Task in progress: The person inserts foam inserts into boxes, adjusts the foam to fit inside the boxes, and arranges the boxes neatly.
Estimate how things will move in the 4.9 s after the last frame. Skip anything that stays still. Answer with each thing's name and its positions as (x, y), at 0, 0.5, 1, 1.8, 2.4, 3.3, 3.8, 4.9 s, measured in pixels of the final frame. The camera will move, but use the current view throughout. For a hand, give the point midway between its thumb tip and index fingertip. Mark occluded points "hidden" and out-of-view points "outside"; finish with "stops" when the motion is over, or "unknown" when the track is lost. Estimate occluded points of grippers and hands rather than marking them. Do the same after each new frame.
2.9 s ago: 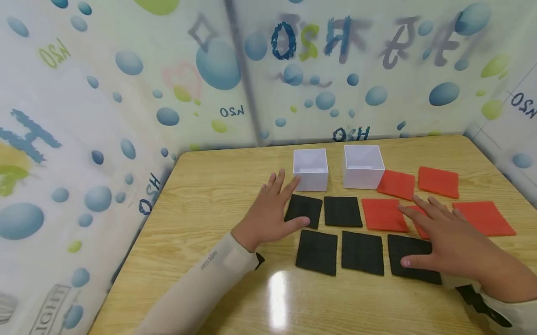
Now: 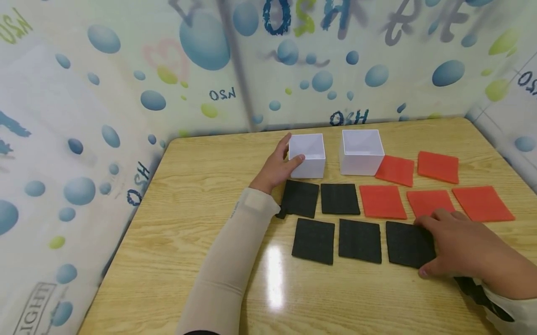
black square foam insert: (410, 245) (410, 245) (411, 240) (399, 226) (396, 219) (371, 194) (349, 171) (316, 143)
right hand: (415, 250) (415, 251) (414, 246) (399, 226) (398, 219) (377, 195) (353, 173) (320, 144)

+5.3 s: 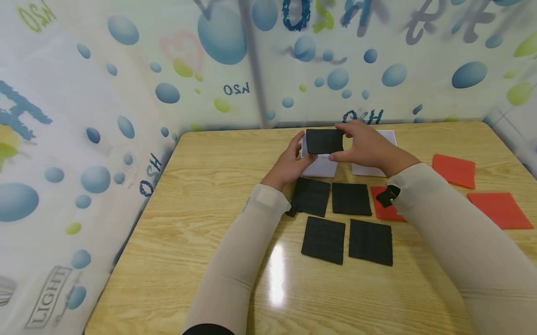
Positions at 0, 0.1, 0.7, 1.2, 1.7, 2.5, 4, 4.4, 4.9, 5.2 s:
black square foam insert: (325, 141) (324, 140) (321, 142) (320, 143) (319, 143) (314, 143) stops
right hand: (327, 141) (327, 140) (323, 140) (322, 141) (322, 142) (312, 163) (310, 159) (311, 159) (310, 162) (310, 164)

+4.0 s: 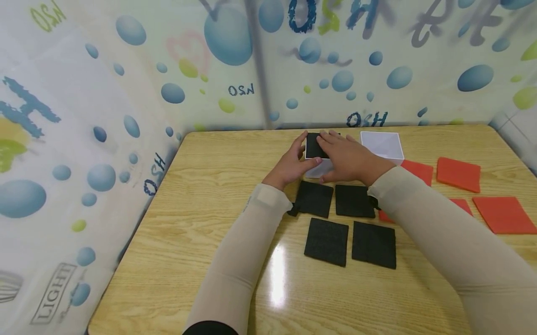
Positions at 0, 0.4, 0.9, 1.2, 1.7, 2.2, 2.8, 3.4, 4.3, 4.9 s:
right hand: (314, 160) (315, 160) (314, 163) (314, 165) (314, 166) (313, 167) (314, 166) (328, 203) (337, 241) (334, 250)

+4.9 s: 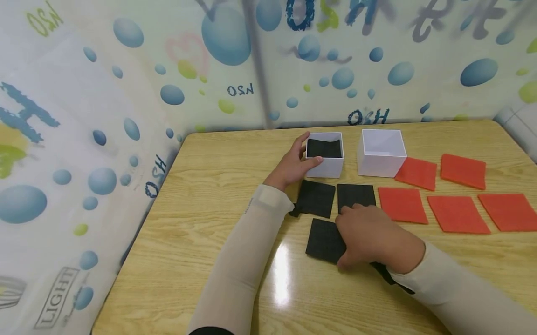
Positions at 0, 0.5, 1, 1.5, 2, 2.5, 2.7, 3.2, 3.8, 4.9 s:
black square foam insert: (326, 241) (325, 242) (326, 241) (328, 239) (331, 229) (335, 212) (337, 206) (336, 181) (335, 161) (327, 143)
right hand: (336, 250) (334, 253) (335, 251) (338, 241) (338, 229) (340, 209) (342, 202) (344, 179) (345, 160) (331, 138)

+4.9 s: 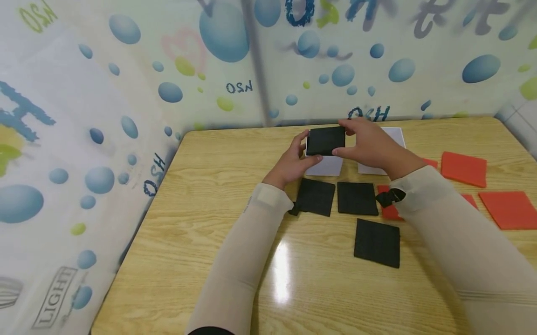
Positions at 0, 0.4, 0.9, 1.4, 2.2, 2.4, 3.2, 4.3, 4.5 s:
right hand: (331, 136) (328, 136) (326, 140) (326, 144) (324, 174) (322, 171) (316, 166) stops

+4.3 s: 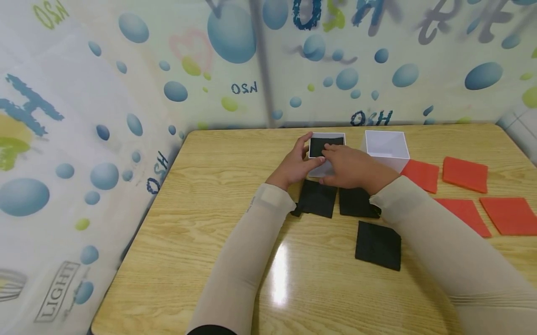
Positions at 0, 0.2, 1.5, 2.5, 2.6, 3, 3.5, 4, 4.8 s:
right hand: (318, 167) (317, 167) (328, 166) (323, 185) (322, 187) (320, 191) (322, 198) stops

